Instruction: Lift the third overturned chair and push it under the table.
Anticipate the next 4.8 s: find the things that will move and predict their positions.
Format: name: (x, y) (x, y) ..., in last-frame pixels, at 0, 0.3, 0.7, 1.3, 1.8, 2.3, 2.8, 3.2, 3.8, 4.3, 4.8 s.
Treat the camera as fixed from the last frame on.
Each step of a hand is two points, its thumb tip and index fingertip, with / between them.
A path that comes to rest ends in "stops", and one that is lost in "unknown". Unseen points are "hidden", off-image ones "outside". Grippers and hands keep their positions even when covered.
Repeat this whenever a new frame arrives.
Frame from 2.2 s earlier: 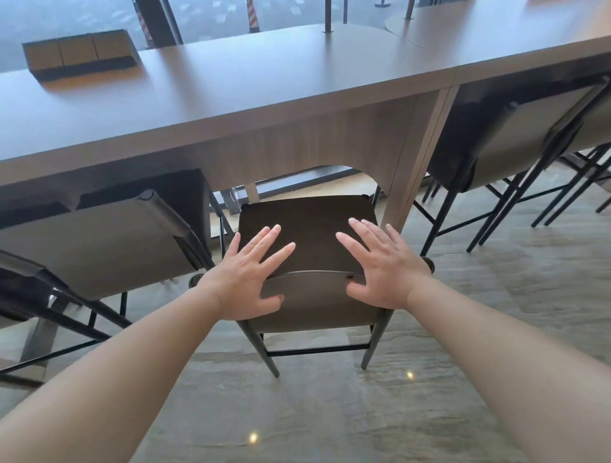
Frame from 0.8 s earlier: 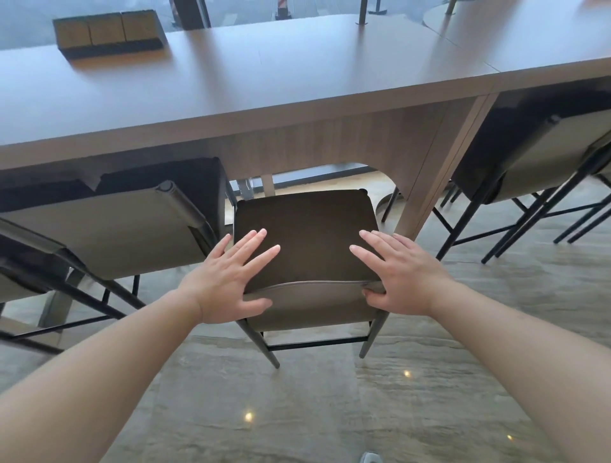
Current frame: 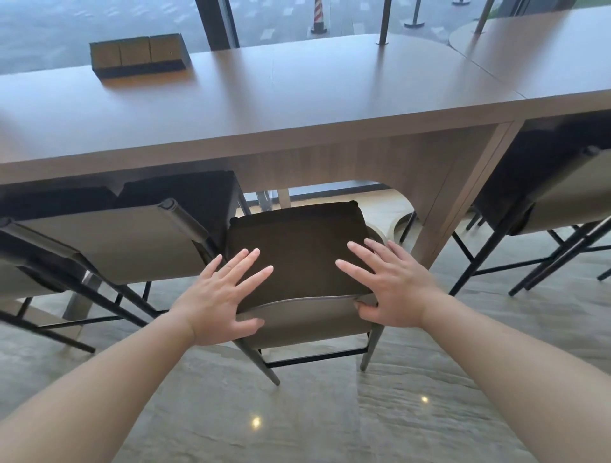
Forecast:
dark brown bar chair: (302, 283) (305, 284) (311, 284) (330, 267) (323, 259) (321, 261) (312, 249) (309, 247) (309, 242) (311, 242) (320, 240)
left hand: (263, 316)/(269, 263) (263, 321)/(272, 268) (269, 319)/(273, 274) (289, 270)/(296, 229) (270, 258)/(283, 216) (269, 251)/(279, 211) (268, 241)/(271, 205) (263, 240)/(263, 206) (271, 234)/(267, 201) (273, 228)/(271, 199) (279, 214)/(283, 180)
right hand: (354, 304)/(340, 261) (359, 308)/(342, 267) (372, 311)/(360, 269) (382, 290)/(374, 254) (356, 280)/(355, 244) (356, 283)/(363, 253) (355, 258)/(354, 230) (350, 249)/(348, 225) (356, 240)/(350, 213) (354, 237)/(348, 209) (360, 244)/(358, 216)

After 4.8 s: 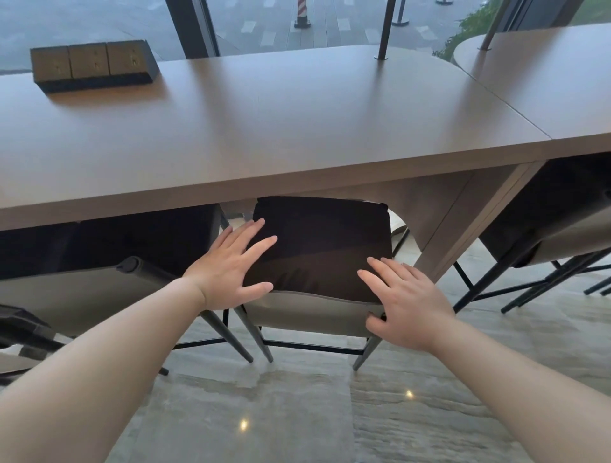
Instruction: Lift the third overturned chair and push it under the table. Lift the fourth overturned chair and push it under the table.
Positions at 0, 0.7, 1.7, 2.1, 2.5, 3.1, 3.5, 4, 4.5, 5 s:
dark brown bar chair: (315, 284) (306, 275) (301, 265) (304, 266) (312, 267) (312, 267) (312, 267) hidden hidden hidden
left hand: (271, 281)/(274, 235) (257, 273)/(257, 227) (267, 268)/(264, 227) (269, 270)/(266, 236) (266, 269)/(262, 240) outside/(29, 417) unknown
right hand: (369, 317)/(364, 276) (352, 296)/(351, 258) (356, 257)/(350, 228) (351, 257)/(342, 226) (327, 246)/(315, 221) (172, 351)/(153, 337) unknown

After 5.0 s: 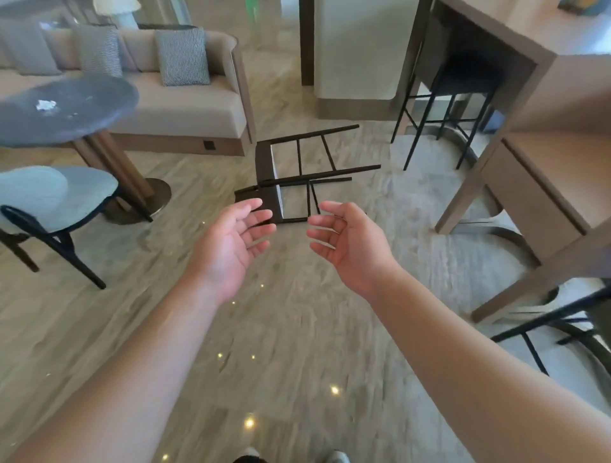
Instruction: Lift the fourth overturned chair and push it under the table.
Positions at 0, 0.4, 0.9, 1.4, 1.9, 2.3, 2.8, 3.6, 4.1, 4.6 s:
dark brown bar chair: (286, 179) (286, 179) (286, 179) (286, 179) (286, 179) (286, 179) (286, 179) (286, 179) (277, 205) (279, 208)
left hand: (247, 208)/(262, 200) (164, 157)/(177, 152) (109, 104)/(119, 100) (148, 82)/(154, 83) (183, 51)/(190, 52) (192, 45)/(200, 49) (201, 67)/(206, 72) (241, 180)/(242, 179) (235, 206)/(243, 204) (237, 207)/(247, 201)
right hand: (332, 211)/(319, 206) (236, 157)/(229, 155) (169, 98)/(169, 101) (196, 87)/(192, 86) (219, 59)/(216, 58) (222, 60)/(220, 59) (206, 74)/(209, 77) (241, 182)/(242, 181) (238, 205)/(242, 206) (234, 210)/(248, 208)

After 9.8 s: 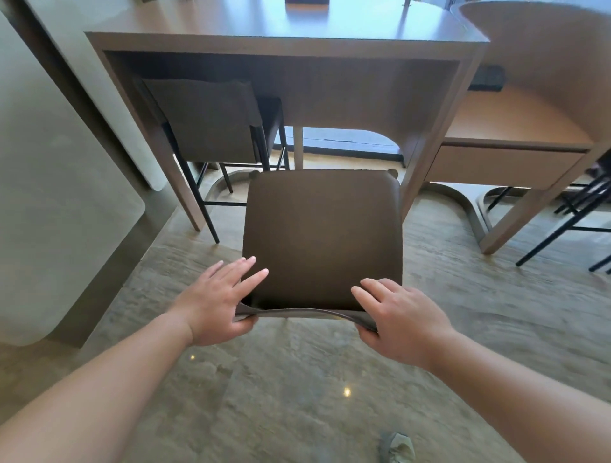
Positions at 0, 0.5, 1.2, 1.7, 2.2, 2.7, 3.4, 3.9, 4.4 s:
dark brown bar chair: (320, 258) (334, 271) (364, 231) (402, 196) (378, 173) (348, 168) (342, 151) (358, 143) (363, 141)
left hand: (256, 315)/(265, 267) (268, 317)/(280, 268) (300, 257)/(303, 211) (349, 208)/(348, 170) (334, 179)/(344, 153) (313, 178)/(325, 153) (309, 163)/(311, 140) (319, 154)/(315, 135) (327, 150)/(322, 133)
right hand: (361, 328)/(358, 294) (377, 350)/(385, 324) (387, 275)/(385, 228) (433, 227)/(428, 194) (407, 200)/(406, 173) (385, 202)/(390, 185) (381, 171)/(382, 157) (386, 151)/(380, 136) (392, 152)/(387, 139)

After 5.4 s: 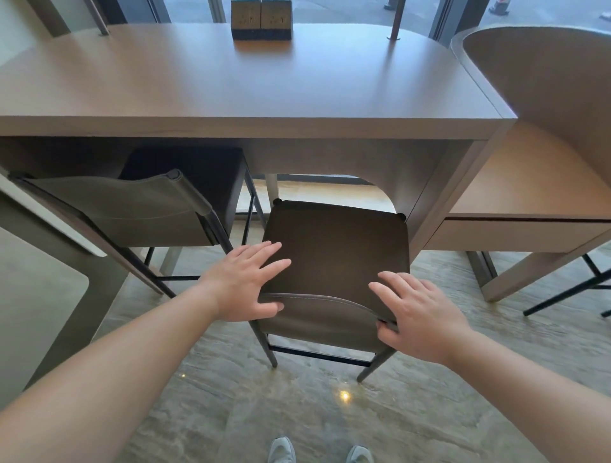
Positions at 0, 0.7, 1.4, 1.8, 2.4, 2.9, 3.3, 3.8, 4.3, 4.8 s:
dark brown bar chair: (329, 284) (315, 263) (331, 255) (343, 244) (326, 229) (312, 220) (311, 215) (307, 201) (312, 196) (315, 194)
left hand: (282, 300)/(288, 254) (273, 287)/(270, 245) (292, 278)/(289, 245) (299, 250)/(299, 217) (285, 234)/(285, 204) (275, 221)/(290, 186) (271, 222)/(285, 183) (270, 215)/(275, 174) (270, 210)/(270, 171) (278, 209)/(279, 171)
right hand: (380, 324)/(377, 291) (366, 285)/(358, 252) (379, 278)/(369, 249) (383, 267)/(378, 240) (367, 257)/(369, 231) (352, 250)/(353, 224) (347, 249)/(340, 221) (340, 228)/(330, 202) (342, 216)/(324, 191) (349, 208)/(334, 177)

